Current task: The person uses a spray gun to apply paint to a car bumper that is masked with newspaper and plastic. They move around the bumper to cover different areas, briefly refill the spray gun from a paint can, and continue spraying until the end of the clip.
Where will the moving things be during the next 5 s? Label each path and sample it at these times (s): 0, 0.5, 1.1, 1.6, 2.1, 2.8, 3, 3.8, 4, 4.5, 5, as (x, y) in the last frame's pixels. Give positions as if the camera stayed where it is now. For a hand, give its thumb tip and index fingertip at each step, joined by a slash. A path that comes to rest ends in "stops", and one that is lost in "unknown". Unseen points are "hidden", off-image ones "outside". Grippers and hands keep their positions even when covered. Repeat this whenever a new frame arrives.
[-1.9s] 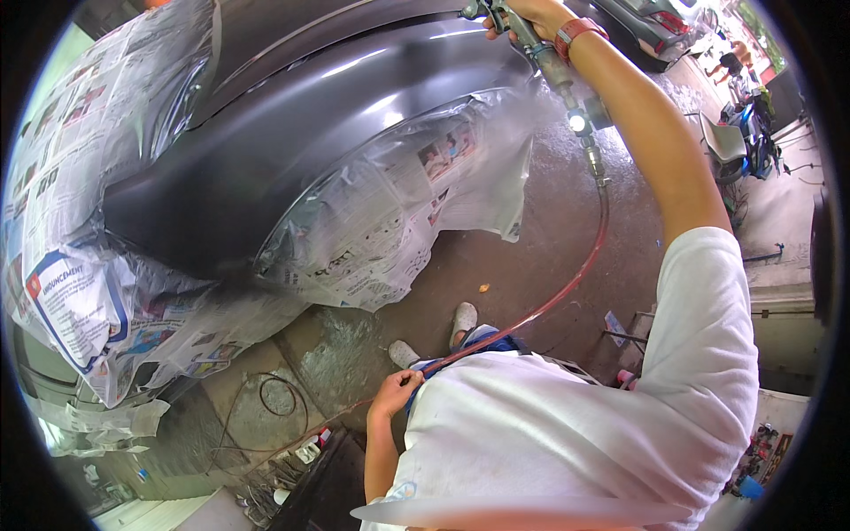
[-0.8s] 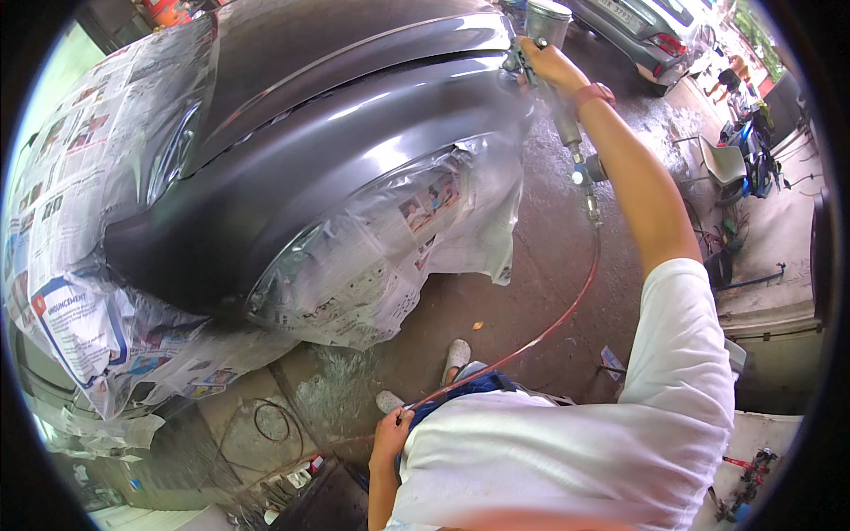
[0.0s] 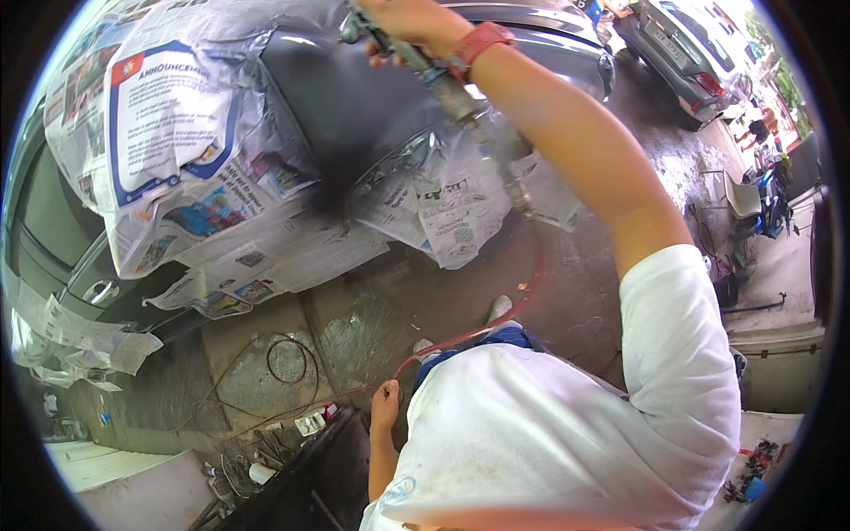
metal spray gun with paint cup: (375, 32) (401, 56) (614, 70) (642, 83) (619, 85) (378, 90) (329, 116) (606, 89) (627, 92) (642, 110) (630, 105)
red air hose: (486, 327) (467, 338) (564, 299) (583, 270) (549, 294) (414, 349) (412, 351) (543, 310) (561, 297) (572, 267) (554, 295)
left hand: (394, 381)/(396, 393) (384, 394)/(389, 405) (461, 342)/(450, 356) (503, 316)/(488, 333) (458, 335)/(449, 352) (369, 406)/(378, 422) (372, 408)/(381, 424) (450, 338)/(443, 353) (472, 324)/(463, 341) (492, 309)/(481, 327) (463, 323)/(452, 342)
right hand: outside/(356, 33) (394, 43)/(394, 75) (622, 62)/(608, 81) (652, 78)/(636, 89) (624, 77)/(611, 93) (380, 81)/(372, 112) (325, 108)/(323, 134) (613, 80)/(600, 98) (634, 84)/(621, 97) (646, 103)/(633, 113) (631, 98)/(620, 109)

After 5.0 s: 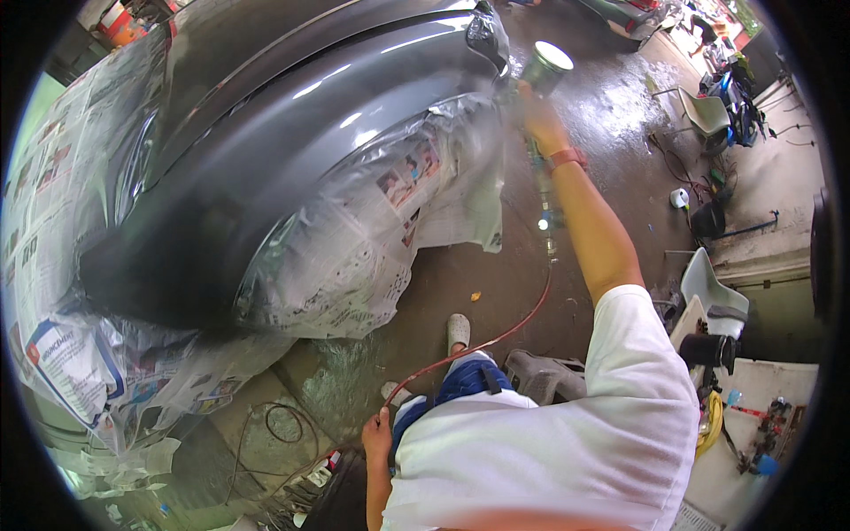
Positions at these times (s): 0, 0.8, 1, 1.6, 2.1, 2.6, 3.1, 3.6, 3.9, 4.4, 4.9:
metal spray gun with paint cup: (522, 90) (180, 365) (195, 369) (249, 326) (259, 345) (244, 369) (256, 345) (438, 199) (558, 205) (565, 106) (542, 94)
red air hose: (483, 345) (348, 431) (365, 439) (351, 424) (349, 431) (360, 437) (375, 422) (372, 379) (396, 359) (459, 314) (510, 259)
left hand: (384, 408)/(384, 421) (326, 479)/(341, 487) (330, 480)/(347, 482) (325, 471)/(344, 476) (331, 481)/(349, 482) (343, 476)/(358, 487) (335, 463)/(348, 475) (330, 432)/(343, 444) (351, 410)/(361, 426) (419, 345)/(410, 364) (472, 291)/(465, 313)
right hand: (520, 80)/(509, 99) (173, 378)/(183, 362) (189, 377)/(205, 370) (243, 338)/(261, 334) (245, 356)/(257, 340) (244, 383)/(246, 365) (248, 362)/(255, 335) (430, 206)/(423, 208) (564, 209)/(538, 211) (578, 101)/(554, 114) (547, 97)/(537, 109)

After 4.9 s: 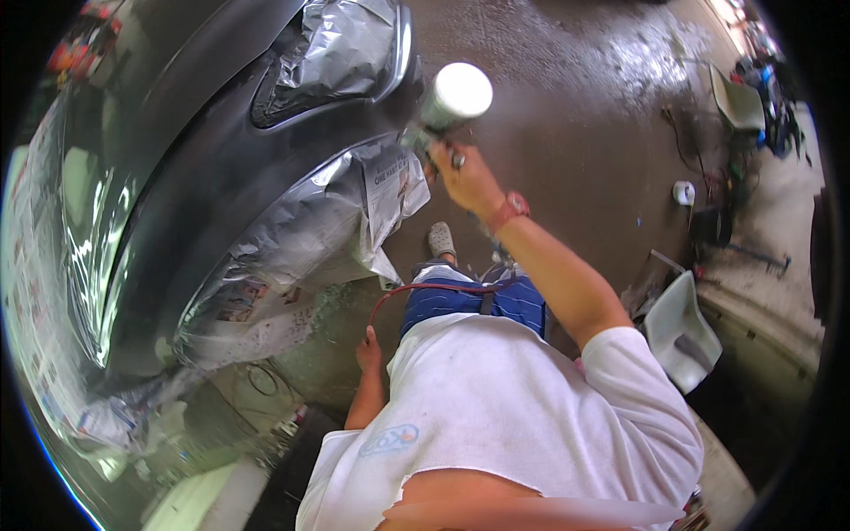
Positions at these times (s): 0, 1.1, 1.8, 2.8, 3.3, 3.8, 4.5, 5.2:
metal spray gun with paint cup: (430, 135) outside outside (454, 22) outside (464, 104) (477, 112) (470, 128)
red air hose: (425, 285) (575, 163) (587, 111) (594, 159) (566, 146) (568, 217) (561, 217) (560, 216)
left hand: (371, 327)/(372, 338) (549, 242)/(548, 262) (604, 199)/(605, 217) (605, 246)/(607, 261) (595, 231)/(600, 247) (600, 284)/(605, 298) (590, 273)/(597, 286) (586, 264)/(593, 279)
right hand: (429, 147)/(424, 157) outside/(433, 12) outside (457, 19)/(462, 42) outside (469, 111)/(452, 106) (478, 119)/(463, 110) (476, 138)/(468, 132)

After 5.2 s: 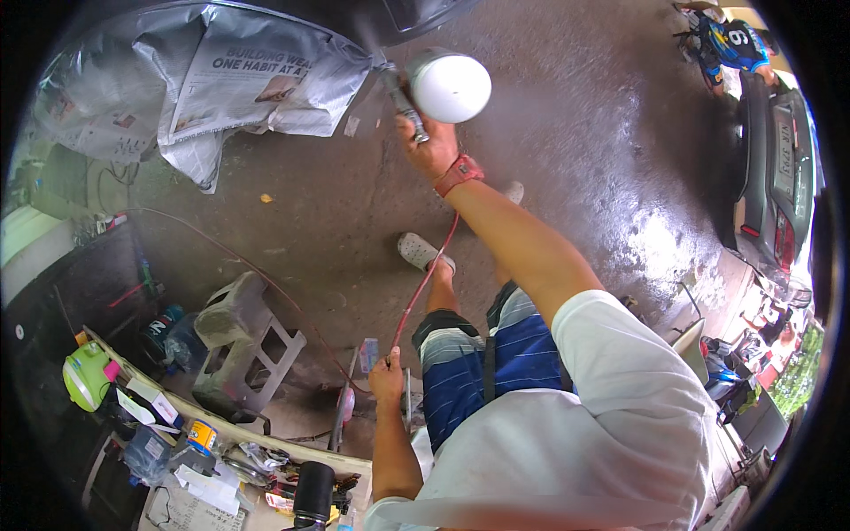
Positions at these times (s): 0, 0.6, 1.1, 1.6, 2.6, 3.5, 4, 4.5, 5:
metal spray gun with paint cup: (405, 101) (429, 96) (448, 95) (429, 95) (462, 41) (431, 81) (517, 36) (500, 66) (545, 11)
red air hose: (425, 281) (432, 273) (437, 266) (446, 263) (424, 183) (419, 162) (449, 144) (442, 160) (494, 176)
left hand: (396, 348)/(393, 364) (404, 338)/(399, 356) (414, 326)/(406, 343) (424, 305)/(412, 323) (408, 211)/(398, 231) (376, 157)/(368, 178) (389, 143)/(378, 163) (389, 147)/(373, 165) (424, 190)/(405, 210)
right hand: (396, 117)/(401, 104) (422, 110)/(425, 85) (441, 109)/(443, 99) (424, 105)/(425, 99) (463, 48)/(454, 41) (436, 91)/(425, 82) (521, 38)/(507, 42) (503, 73)/(491, 60) (545, 8)/(533, 13)

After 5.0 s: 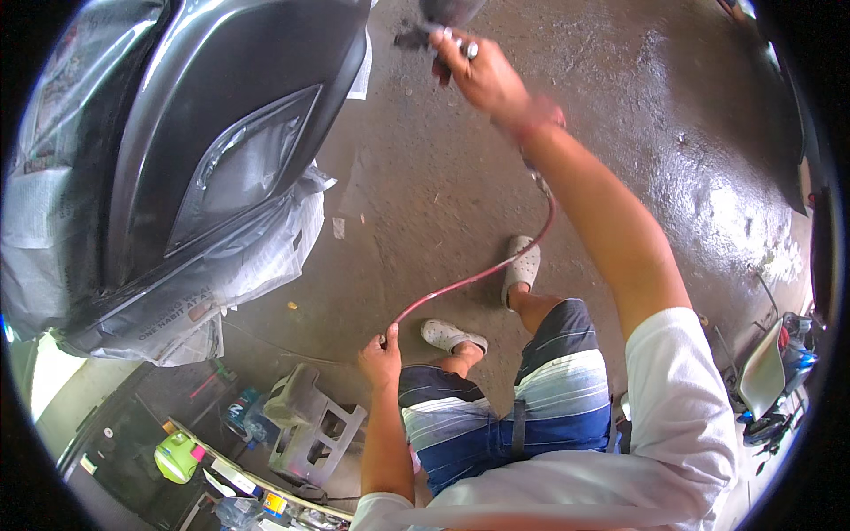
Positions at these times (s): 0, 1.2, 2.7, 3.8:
metal spray gun with paint cup: (438, 37) (445, 50) outside hidden
red air hose: (483, 273) (508, 323) (567, 316) (631, 267)
left hand: (395, 325)/(385, 344) (446, 398)/(434, 416) (478, 430)/(469, 450) (545, 369)/(556, 404)
right hand: (427, 38)/(430, 47) (439, 68)/(436, 52) unknown

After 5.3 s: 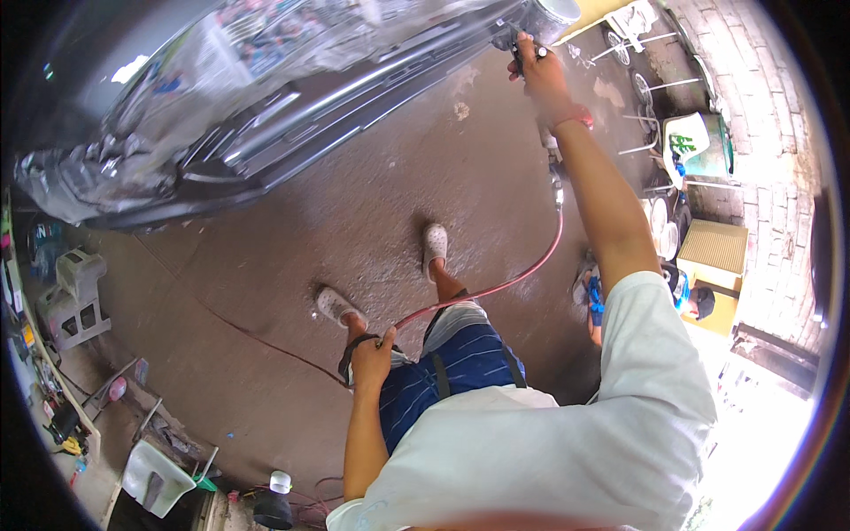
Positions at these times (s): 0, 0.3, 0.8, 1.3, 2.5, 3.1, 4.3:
metal spray gun with paint cup: (521, 37) (558, 15) (567, 8) (428, 135) (528, 76) (502, 72) (356, 148)
red air hose: (491, 289) (538, 231) (547, 214) (436, 326) (453, 205) (404, 182) (366, 271)
left hand: (390, 330)/(382, 350) (448, 271)/(430, 297) (468, 262)/(456, 290) (403, 392)/(411, 409) (405, 240)/(391, 255) (364, 229)/(352, 245) (327, 325)/(332, 346)
right hand: (518, 35)/(514, 58) (555, 10)/(551, 25) (563, 1)/(566, 9) (434, 145)/(419, 156) (538, 77)/(517, 79) (513, 76)/(493, 68) (359, 154)/(344, 146)

